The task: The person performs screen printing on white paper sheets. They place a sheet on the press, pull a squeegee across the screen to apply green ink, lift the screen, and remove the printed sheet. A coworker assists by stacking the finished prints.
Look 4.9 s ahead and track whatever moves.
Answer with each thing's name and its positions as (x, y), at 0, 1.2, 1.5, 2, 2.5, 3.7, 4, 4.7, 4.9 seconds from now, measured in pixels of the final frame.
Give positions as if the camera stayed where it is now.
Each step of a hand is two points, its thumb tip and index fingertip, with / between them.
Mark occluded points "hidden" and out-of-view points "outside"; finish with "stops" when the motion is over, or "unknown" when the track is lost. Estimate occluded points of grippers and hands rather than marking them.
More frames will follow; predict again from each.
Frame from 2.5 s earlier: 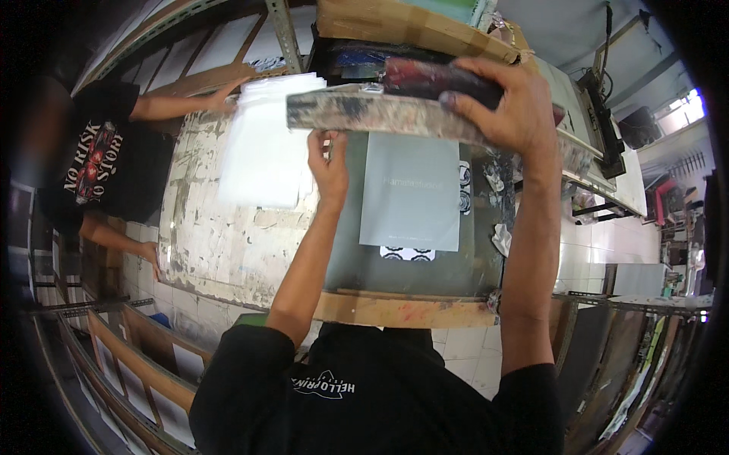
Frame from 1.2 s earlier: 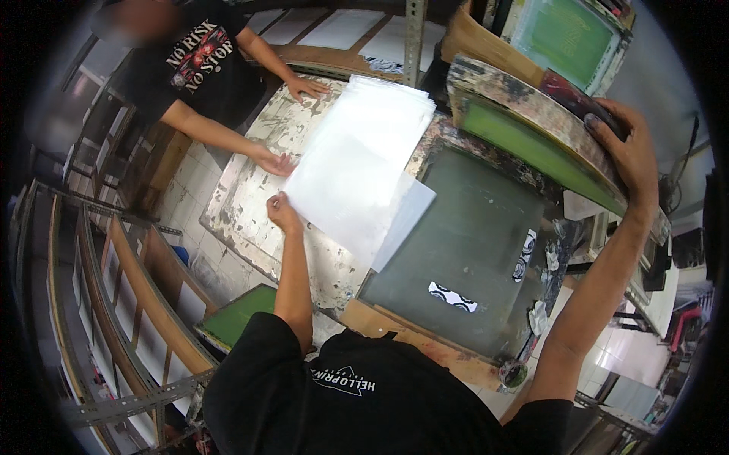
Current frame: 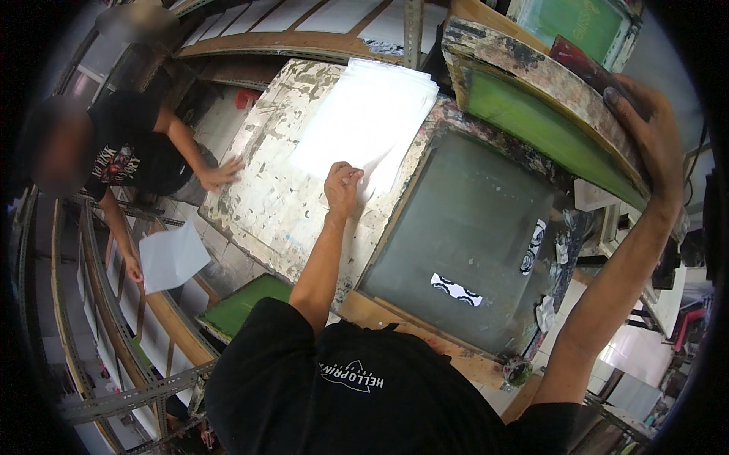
wooden screen printing frame with green mesh: (541, 114) (567, 140) (562, 136) (524, 161) (485, 223) (473, 228) (480, 221) (532, 139) (559, 143)
dark red squeegee: (595, 77) hidden hidden (571, 142) (466, 279) (510, 149) (500, 212) (617, 153) (613, 151)
translucent white sheet: (362, 131) (485, 224) (485, 224) (495, 229) (495, 229) (495, 229) (495, 229) (495, 229) (483, 225)
left hand: (364, 176)/(362, 172) (481, 282)/(499, 262) (483, 283)/(501, 263) (467, 240)/(437, 174) (402, 290)/(387, 247) (394, 296)/(384, 258) (397, 290)/(382, 254) (444, 139)/(427, 120) (461, 154)/(450, 137)
right hand: (609, 95)/(614, 81) (597, 89)/(609, 92) (597, 87)/(607, 96) (576, 164)/(588, 145) (463, 288)/(466, 256) (518, 161)/(514, 139) (502, 220)/(498, 198) (593, 150)/(603, 126) (608, 97)/(612, 93)

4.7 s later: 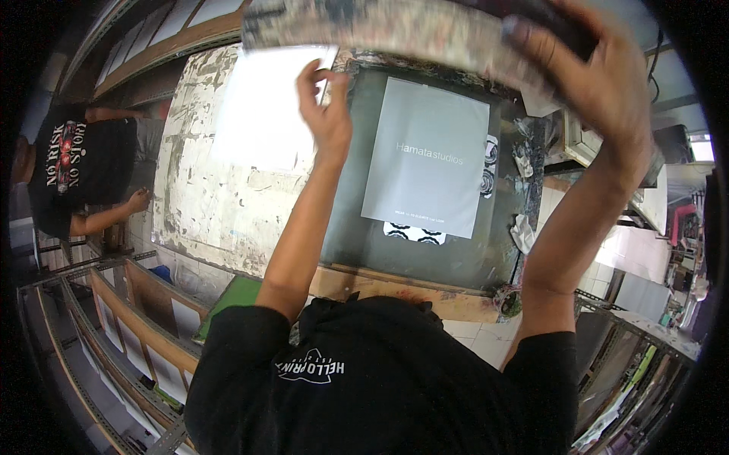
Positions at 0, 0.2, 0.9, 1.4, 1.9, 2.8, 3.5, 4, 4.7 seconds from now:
wooden screen printing frame with green mesh: (421, 40) (464, 35) (470, 11) (434, 58) (423, 155) (425, 155) (421, 158) (422, 153) (425, 153)
dark red squeegee: (547, 17) (539, 16) (511, 12) (493, 11) (423, 208) (436, 60) stops
translucent white sheet: (427, 156) (425, 156) (397, 139) (268, 162) (263, 183) stops
translucent plastic bottle: (541, 105) (541, 105) (541, 105) (541, 105) (541, 105) (541, 105) (549, 81) (544, 172) (559, 134)
left hand: (341, 80)/(318, 66) (379, 89)/(362, 75) (332, 99)/(331, 98) (213, 161)/(191, 163) (360, 249)/(319, 204) (353, 250)/(328, 222) (353, 250)/(324, 223) (361, 249)/(325, 216) (360, 247)/(326, 216)
right hand: (512, 28)/(521, 1) outside outside (508, 55)/(515, 2) (442, 213)/(434, 184) (438, 76)/(433, 47) (539, 90)/(560, 81) (527, 176)/(514, 156) (549, 136)/(554, 114)

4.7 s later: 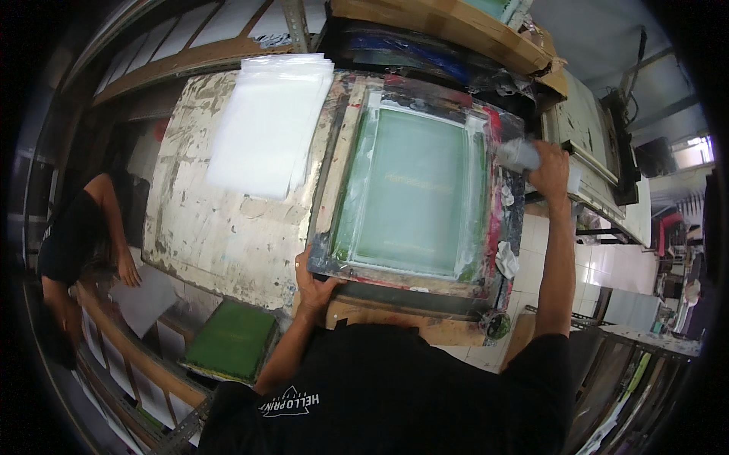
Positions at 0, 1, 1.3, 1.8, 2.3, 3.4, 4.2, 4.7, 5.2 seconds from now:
translucent plastic bottle: (538, 163) (529, 118) stops
small ink-stained rag: (507, 196) (523, 180) (471, 144) (435, 135) (413, 173) (443, 245) (449, 174) (402, 135) (380, 160)
right hand: (528, 165)/(533, 144) (513, 182)/(517, 175) (469, 149)/(471, 142) (436, 142)/(435, 136) (423, 179)/(421, 177) (436, 237)/(440, 237) (455, 179)/(453, 175) (415, 144)/(413, 140) (405, 163)/(403, 160)

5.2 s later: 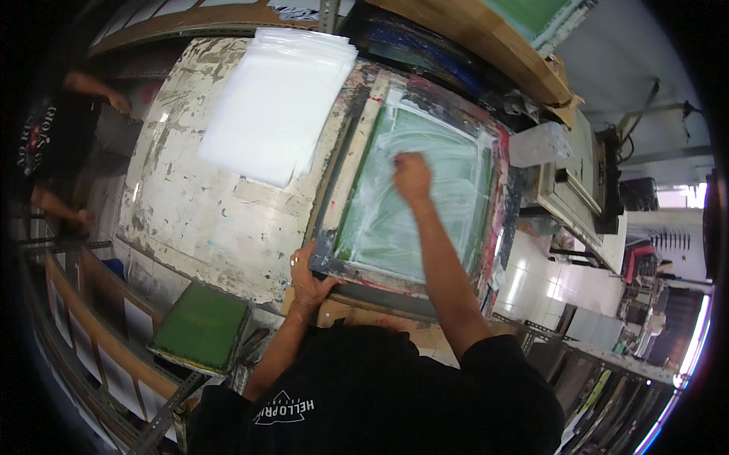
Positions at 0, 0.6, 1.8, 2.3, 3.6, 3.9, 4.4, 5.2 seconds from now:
wooden screen printing frame with green mesh: (415, 191) (416, 193) (413, 191) (417, 192) (432, 194) (429, 192) (409, 194) (415, 189)
dark red squeegee: (447, 100) (447, 100) (447, 100) (447, 100) (447, 100) (447, 100) (447, 100) (429, 191)
small ink-stained rag: (400, 162) (434, 251) (404, 217) (372, 236) hidden hidden (522, 187) hidden
left hand: (347, 278)/(315, 240) (347, 274)/(313, 235) (346, 275)/(313, 237) (344, 272)/(311, 234) (332, 267)/(308, 236) (328, 269)/(299, 234) (317, 272)/(295, 244) (343, 274)/(315, 242)
right hand: (412, 165)/(410, 161) (428, 252)/(427, 249) (412, 220)/(409, 217) (381, 246)/(380, 244) (433, 237)/(427, 228) (477, 250)/(475, 245) (522, 191)/(527, 185) (420, 209)/(430, 163)

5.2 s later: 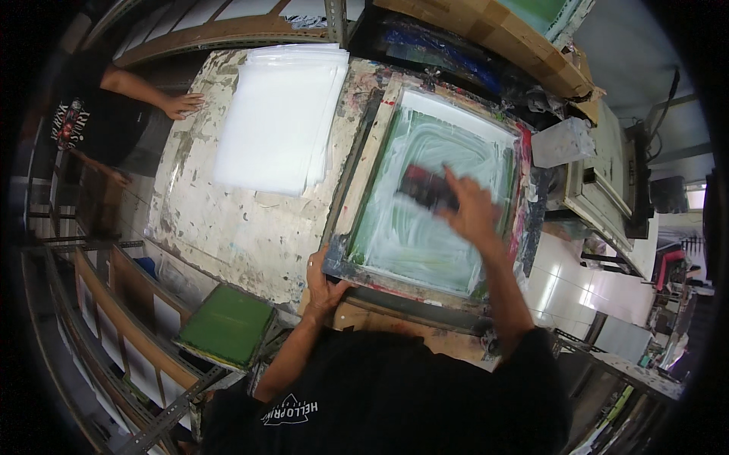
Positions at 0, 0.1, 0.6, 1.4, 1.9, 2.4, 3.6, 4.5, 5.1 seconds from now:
wooden screen printing frame with green mesh: (433, 193) (435, 194) (433, 197) (452, 192) (450, 192) (445, 197) (448, 196) (469, 202) (523, 131)
dark red squeegee: (444, 196) (432, 246) (470, 113) (474, 99) stops
left hand: (360, 278)/(332, 246) (360, 279)/(332, 246) (359, 282)/(327, 246) (349, 263)/(318, 228) (351, 264)/(320, 233) (358, 279)/(324, 239) (356, 272)/(325, 236) (381, 296)/(317, 240) (311, 244)/(295, 244)
right hand: (438, 214)/(445, 166) (425, 262)/(430, 212) (464, 133)/(465, 97) (511, 283)/(518, 268) (460, 258)/(439, 234) unknown

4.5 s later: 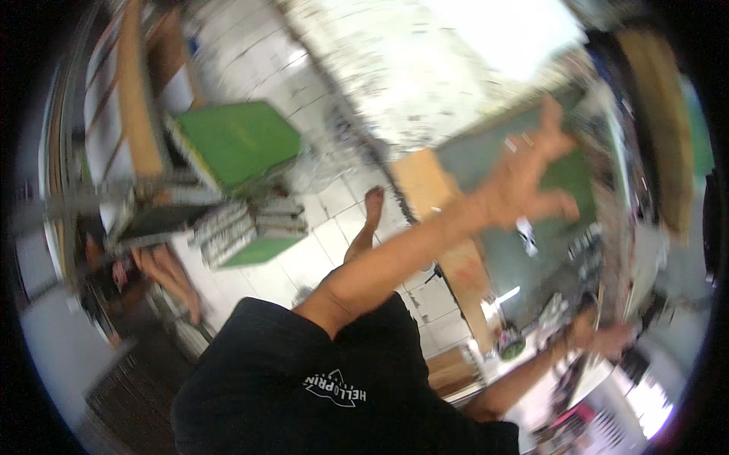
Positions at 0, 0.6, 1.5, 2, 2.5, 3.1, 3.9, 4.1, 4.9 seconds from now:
wooden screen printing frame with green mesh: (604, 216) (653, 213) (651, 197) (667, 198) (659, 206) (611, 201) (565, 182) (564, 180) (576, 188)
dark red squeegee: (629, 163) (629, 163) (629, 163) (629, 163) (629, 163) (629, 163) (617, 157) (617, 154) (550, 234)
printed paper with red checkered border: hidden (364, 106) (241, 215) (513, 212) (558, 211) (543, 236) hidden hidden hidden
left hand: (567, 217)/(549, 118) (411, 124)/(393, 110) (158, 221)/(158, 205) (431, 95)/(429, 86) (493, 204)/(511, 173) (529, 195)/(532, 121) (474, 196)/(478, 140) (474, 197)/(479, 141) (476, 191)/(485, 137)
right hand: (596, 299)/(627, 319) (657, 319)/(677, 330) (653, 291)/(676, 302) (655, 282)/(683, 290) (648, 291)/(676, 296) (569, 298)/(599, 299) (612, 161)/(624, 148) (612, 157)/(623, 146) (544, 242)/(557, 217)

